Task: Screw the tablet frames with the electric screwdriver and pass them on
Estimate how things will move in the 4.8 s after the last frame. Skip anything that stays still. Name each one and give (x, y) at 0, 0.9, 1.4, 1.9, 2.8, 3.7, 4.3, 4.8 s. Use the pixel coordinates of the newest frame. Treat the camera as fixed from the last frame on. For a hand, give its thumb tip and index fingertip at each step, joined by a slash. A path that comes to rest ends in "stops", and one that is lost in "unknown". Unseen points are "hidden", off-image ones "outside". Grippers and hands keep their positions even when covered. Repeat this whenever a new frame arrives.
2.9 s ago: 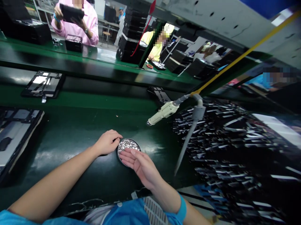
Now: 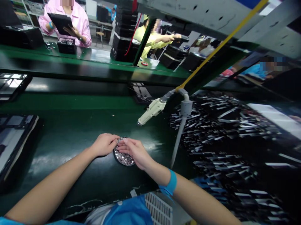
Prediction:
round screw tray: (125, 152) (125, 151) (126, 151) (128, 152) (131, 152) (128, 152) (133, 153) (141, 153)
open tablet frame: (142, 93) (142, 93) (142, 93) (142, 93) (142, 93) (142, 93) (116, 92) (110, 111)
left hand: (117, 140)/(122, 140) (117, 140)/(122, 140) (117, 140)/(121, 140) (118, 145)/(123, 144) (119, 148)/(123, 142) (116, 141)/(121, 139) (106, 95)/(102, 94) unknown
right hand: (123, 137)/(120, 144) (127, 142)/(123, 141) (125, 188)/(118, 158) (121, 173)/(122, 148) (119, 179)/(122, 151) (134, 142)/(133, 147) (130, 165)/(134, 144) (133, 164)/(141, 145)

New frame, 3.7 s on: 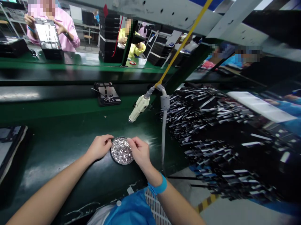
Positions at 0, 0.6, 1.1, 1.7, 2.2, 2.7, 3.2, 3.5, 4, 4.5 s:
round screw tray: (122, 151) (128, 151) (135, 150) (136, 151) (128, 153) (128, 154) (131, 154) (131, 151) (130, 132) (131, 135)
open tablet frame: (108, 94) (106, 94) (100, 113) (89, 150) (86, 149) (85, 149) (86, 150) (86, 150) (86, 150) (88, 147)
left hand: (110, 141)/(115, 139) (97, 97)/(93, 97) unknown
right hand: (127, 141)/(127, 145) (126, 163)/(128, 142) (129, 162)/(135, 142) (128, 163)/(137, 145) (125, 165)/(129, 145) (131, 169)/(125, 144) (149, 143)/(143, 142) (143, 145)/(138, 140) (137, 110)/(130, 116) (128, 109)/(127, 105)

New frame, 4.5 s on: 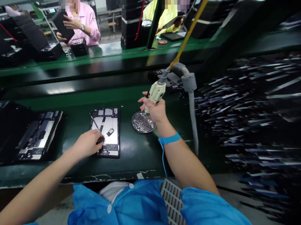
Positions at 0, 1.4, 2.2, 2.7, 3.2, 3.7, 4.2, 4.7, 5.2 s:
cream electric screwdriver: (155, 95) (150, 98) (163, 92) (151, 98) (151, 99) (124, 104) (115, 113) (132, 106) (148, 101)
open tablet frame: (105, 132) (112, 120) (115, 117) (115, 117) (115, 116) (113, 116) (111, 115) (114, 115) (114, 115)
left hand: (101, 141)/(101, 140) (112, 140)/(115, 137) (115, 137)/(117, 135) stops
right hand: (144, 98)/(143, 94) (138, 116)/(144, 97) (152, 98)/(162, 89) (146, 102)/(151, 97) (146, 103)/(151, 98) (130, 112)/(134, 105) (115, 124)/(118, 115) (128, 115)/(130, 110) (145, 103)/(150, 99)

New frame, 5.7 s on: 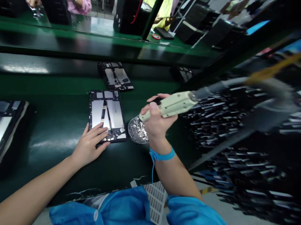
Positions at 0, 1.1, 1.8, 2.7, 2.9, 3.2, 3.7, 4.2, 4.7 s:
cream electric screwdriver: (170, 106) (127, 127) (173, 123) (166, 117) (162, 116) stops
open tablet frame: (107, 116) (92, 116) (68, 136) (26, 60) stops
open tablet frame: (116, 76) (116, 76) (116, 76) (91, 74) (80, 77) (67, 74) (102, 118) (118, 136) (127, 139)
left hand: (107, 142)/(110, 135) (106, 140)/(109, 133) (79, 147)/(80, 140) (78, 76)/(75, 76) (63, 76)/(63, 79) (51, 72)/(52, 75) (80, 120)/(79, 114) (107, 148)/(112, 143) (106, 162)/(113, 158)
right hand: (149, 102)/(155, 97) (105, 130)/(109, 119) (148, 120)/(155, 112) (148, 116)/(151, 110) (146, 115)/(149, 109) (147, 113)/(150, 108) (147, 114)/(150, 108) (146, 115)/(149, 108) (146, 116)/(148, 111)

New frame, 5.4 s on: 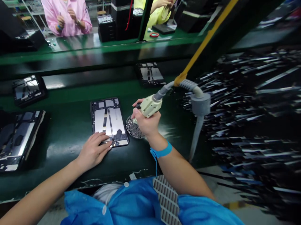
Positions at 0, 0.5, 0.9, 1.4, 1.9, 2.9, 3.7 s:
cream electric screwdriver: (149, 107) (147, 104) (146, 104) (150, 105) (126, 124) (154, 101) (160, 100)
open tablet frame: (109, 122) (105, 119) (105, 118) (103, 117) (100, 118) (104, 116) (104, 115)
left hand: (107, 148)/(112, 144) (108, 144)/(112, 141) (107, 145)/(112, 141) (108, 142)/(113, 138) (108, 142)/(113, 138) (107, 139)/(111, 134) (108, 140)/(110, 131)
right hand: (134, 109)/(137, 103) (132, 105)/(136, 99) (131, 106)/(135, 100) (130, 107)/(134, 100) (108, 128)/(111, 119) (138, 100)/(143, 96) (139, 100)/(144, 95)

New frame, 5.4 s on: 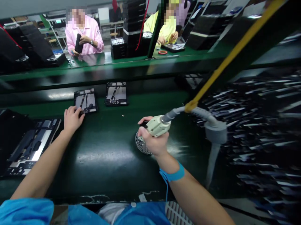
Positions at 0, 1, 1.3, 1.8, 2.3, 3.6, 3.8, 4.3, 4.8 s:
open tablet frame: (86, 101) (76, 98) stops
open tablet frame: (116, 94) (112, 100) (110, 130) (119, 153) (116, 146) (120, 144) (120, 144) (119, 144) (117, 137)
left hand: (84, 116)/(83, 111) (92, 98)/(92, 101) (88, 130)/(89, 125) (110, 175)/(114, 161) (125, 174)/(133, 169) (107, 168)/(113, 165) (109, 170)/(117, 167) (107, 167)/(117, 166) (112, 161)/(116, 157)

